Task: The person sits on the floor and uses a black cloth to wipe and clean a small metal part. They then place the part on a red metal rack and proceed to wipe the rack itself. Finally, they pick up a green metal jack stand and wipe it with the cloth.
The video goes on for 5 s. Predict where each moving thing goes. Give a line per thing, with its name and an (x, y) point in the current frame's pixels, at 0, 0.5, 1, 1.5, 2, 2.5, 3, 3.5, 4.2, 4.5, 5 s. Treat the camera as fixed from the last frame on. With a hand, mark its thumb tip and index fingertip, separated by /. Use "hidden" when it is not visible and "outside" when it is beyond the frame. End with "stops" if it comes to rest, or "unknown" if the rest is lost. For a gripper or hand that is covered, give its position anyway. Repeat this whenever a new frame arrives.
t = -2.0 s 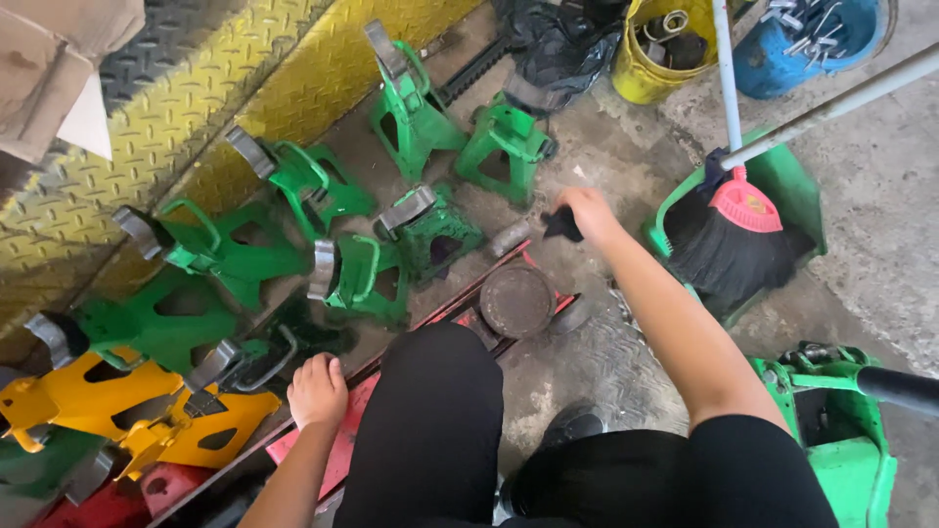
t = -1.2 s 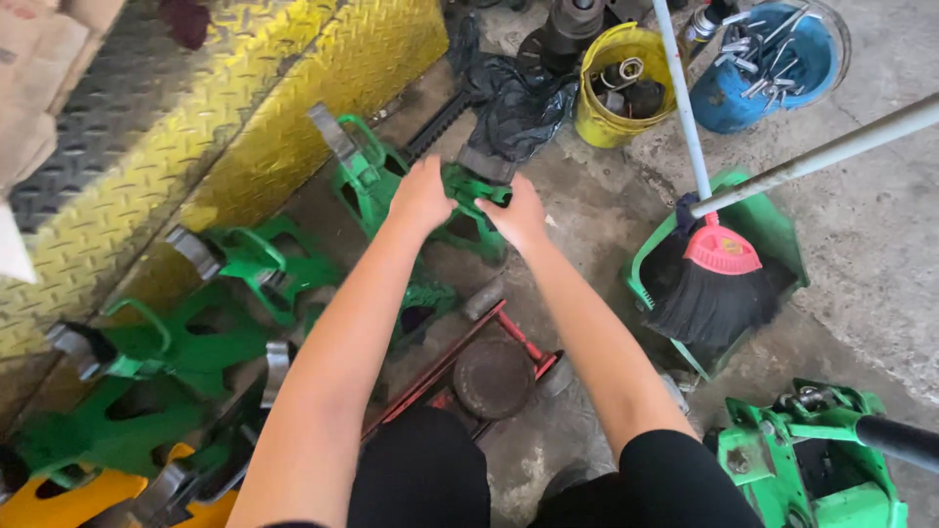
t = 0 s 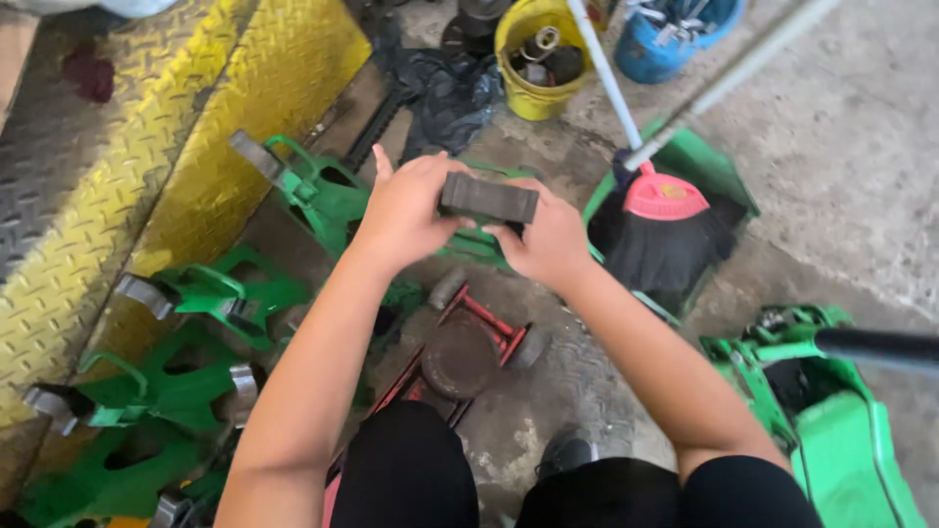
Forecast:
green metal jack stand: (486, 210) (636, 360) (763, 465) (753, 474) (741, 462) (724, 460) (722, 454) (730, 452) (765, 447) (774, 471) (730, 431)
black cloth: hidden hidden hidden hidden hidden hidden hidden hidden (709, 510) (717, 509) (730, 506)
left hand: (462, 227)/(463, 177) (614, 384)/(627, 331) (725, 480)/(756, 452) (724, 476)/(765, 473) (717, 467)/(751, 464) (701, 467)/(732, 466) (641, 349)/(663, 321) (504, 282)/(519, 273) (533, 252)/(537, 245) (558, 258)/(552, 251) (575, 253)/(566, 243)
right hand: (489, 227)/(499, 190) (640, 395)/(660, 352) (764, 514)/(792, 482) (753, 518)/(786, 500) (737, 502)/(769, 490) (711, 493)/(743, 488) (705, 501)/(741, 489) (712, 497)/(742, 484) (719, 488)/(767, 500) (764, 497)/(842, 521) (760, 438)/(784, 438)

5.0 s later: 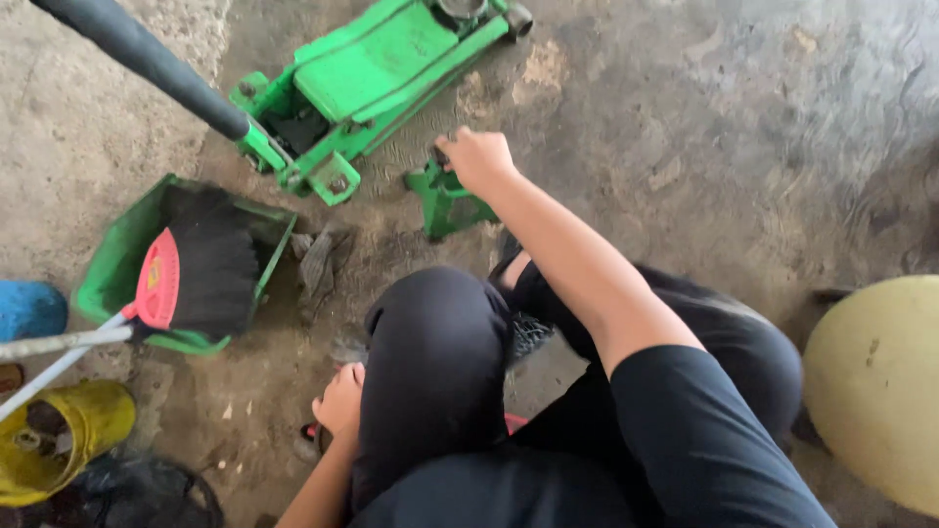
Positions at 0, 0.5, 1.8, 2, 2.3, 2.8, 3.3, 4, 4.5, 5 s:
green metal jack stand: (453, 191) (427, 205) (467, 179) (495, 195) (523, 208) (518, 208) (520, 207) stops
black cloth: (514, 191) (507, 180) (517, 214) (521, 238) (542, 224) (577, 201) (523, 206) (551, 213) stops
left hand: (358, 367)/(354, 370) (381, 257)/(371, 251) (460, 180)/(463, 171) (497, 195)/(501, 186) (525, 213)/(528, 210) (518, 239)/(528, 196) (521, 230)/(525, 204) (527, 232)/(535, 198) stops
right hand: (448, 165)/(439, 142) (472, 162)/(471, 126) (498, 204)/(497, 175) (499, 226)/(508, 180) (521, 227)/(530, 185) (567, 221)/(569, 192) (542, 227)/(524, 209) (570, 233)/(557, 220) (567, 228)/(555, 217) (568, 222)/(560, 212)

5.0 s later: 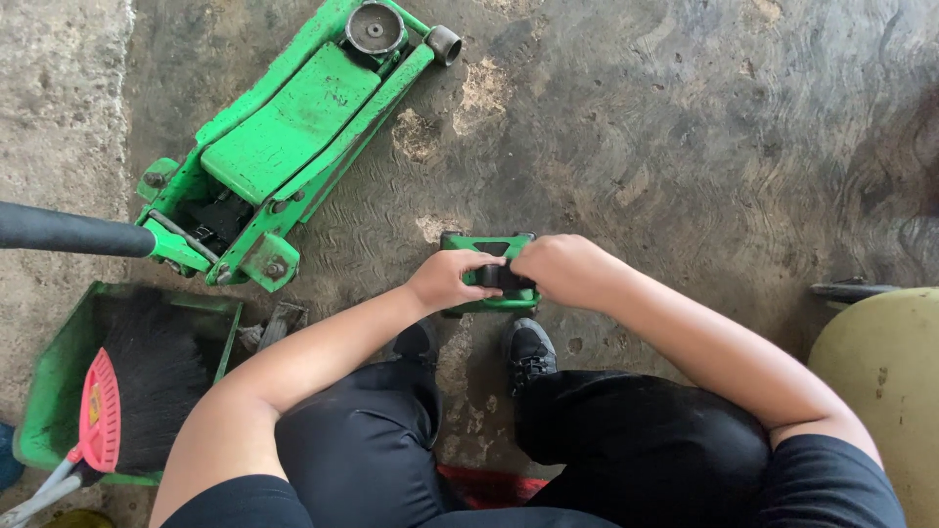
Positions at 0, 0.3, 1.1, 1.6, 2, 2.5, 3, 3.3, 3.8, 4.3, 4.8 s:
black cloth: (512, 277) (482, 272) (491, 284) (488, 269) (502, 294) (494, 273) (514, 277) (501, 284) (492, 274) (522, 280) (504, 295)
left hand: (497, 298)/(502, 259) (488, 295)/(492, 269) (484, 292)/(496, 262) (493, 297)/(494, 266) (486, 297)/(502, 260) (490, 300)/(488, 263) (490, 304)/(497, 267) (492, 304)/(490, 266) (490, 303)/(490, 274) stops
right hand: (536, 288)/(526, 279) (510, 291)/(496, 276) (516, 308)/(509, 299) (508, 286)/(501, 269) (526, 311)/(510, 301) (521, 296)/(512, 284) (539, 298)/(528, 287) (524, 300)/(515, 290) (514, 292)/(500, 270) (545, 298)/(537, 287) (523, 309)/(517, 302)

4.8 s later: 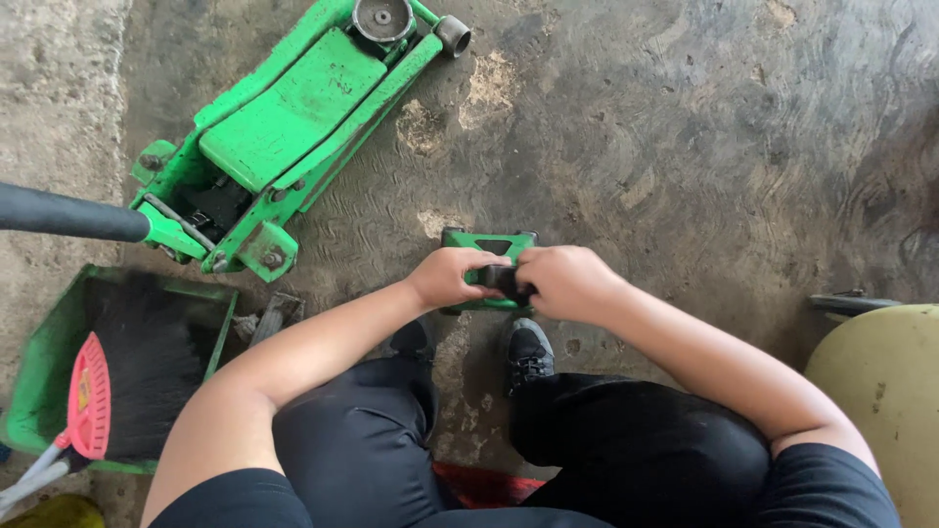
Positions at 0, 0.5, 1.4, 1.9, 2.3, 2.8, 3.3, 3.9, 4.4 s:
green metal jack stand: (487, 268) (494, 273) (488, 279) (491, 284) (490, 279) (489, 274) (474, 242) (474, 237) (476, 246)
black cloth: (514, 285) (531, 275) (510, 268) (532, 286) (522, 287) (521, 277) (496, 215) (506, 224) (503, 232)
left hand: (493, 298)/(506, 262) (498, 300)/(507, 263) (493, 306)/(499, 270) (499, 310)/(507, 272) (498, 307)/(503, 269) (493, 294)/(499, 266) (485, 245)/(479, 220) (477, 233)/(464, 185) (477, 264)/(459, 200)
right hand: (533, 300)/(526, 292) (541, 281)/(535, 268) (527, 292)/(521, 277) (548, 303)/(541, 298) (537, 301)/(528, 292) (512, 308)/(515, 263) (500, 234)/(497, 211) (492, 235)/(510, 209) (489, 239)/(507, 214)

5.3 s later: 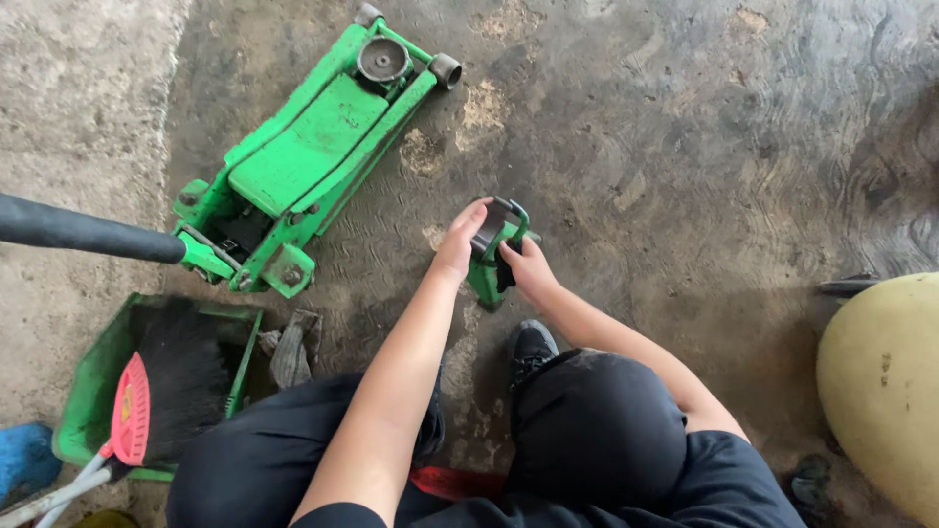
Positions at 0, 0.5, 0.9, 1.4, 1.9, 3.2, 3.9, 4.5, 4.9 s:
black cloth: (508, 264) (506, 250) (506, 250) (512, 255) (496, 283) (545, 228) (526, 280) (515, 229) (510, 242)
left hand: (480, 207)/(495, 202) (467, 194)/(485, 188) (448, 191)/(477, 186) (467, 218)/(478, 210) (461, 210)/(488, 204) (494, 174)/(492, 165) (495, 180)/(503, 173) (489, 182)/(500, 178) (487, 183)/(498, 178)
right hand: (501, 242)/(498, 240) (505, 218)/(497, 222) (503, 218)/(494, 226) (522, 230)/(507, 236) (485, 271)/(497, 242) (541, 223)/(536, 206) (530, 300)/(536, 284) (514, 245)/(538, 209) (516, 227)/(514, 223)

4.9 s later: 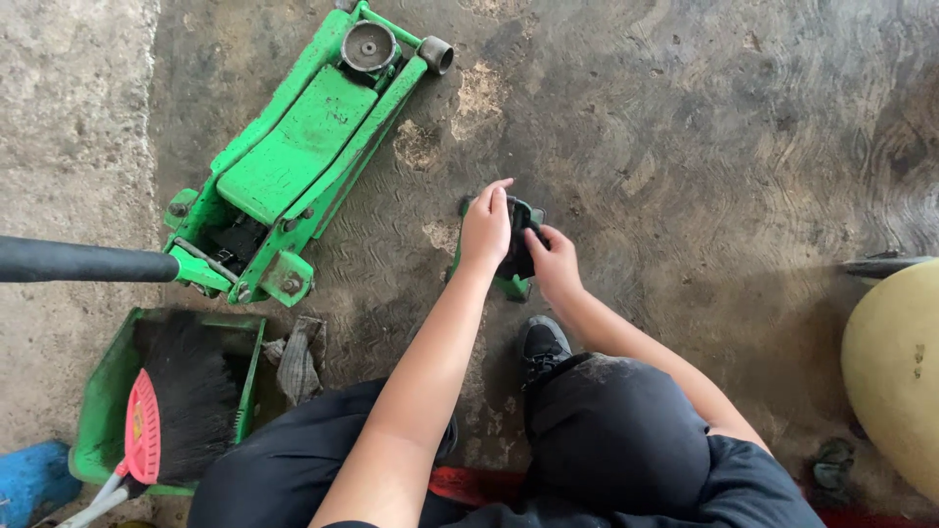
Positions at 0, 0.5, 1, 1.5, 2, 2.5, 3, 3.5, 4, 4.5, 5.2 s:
black cloth: (519, 243) (521, 259) (524, 255) (522, 248) (526, 251) (521, 251) (527, 250) (524, 262) (527, 260) (518, 260) (513, 255)
right hand: (526, 229)/(524, 223) (506, 270)/(516, 250) (516, 249)/(517, 235) (516, 246)/(524, 234) (519, 246)/(525, 235) (513, 244)/(519, 237) (517, 243)/(524, 239) (522, 248)/(524, 242) (522, 251)/(533, 246) (522, 239)/(536, 239) (519, 241)/(532, 244)

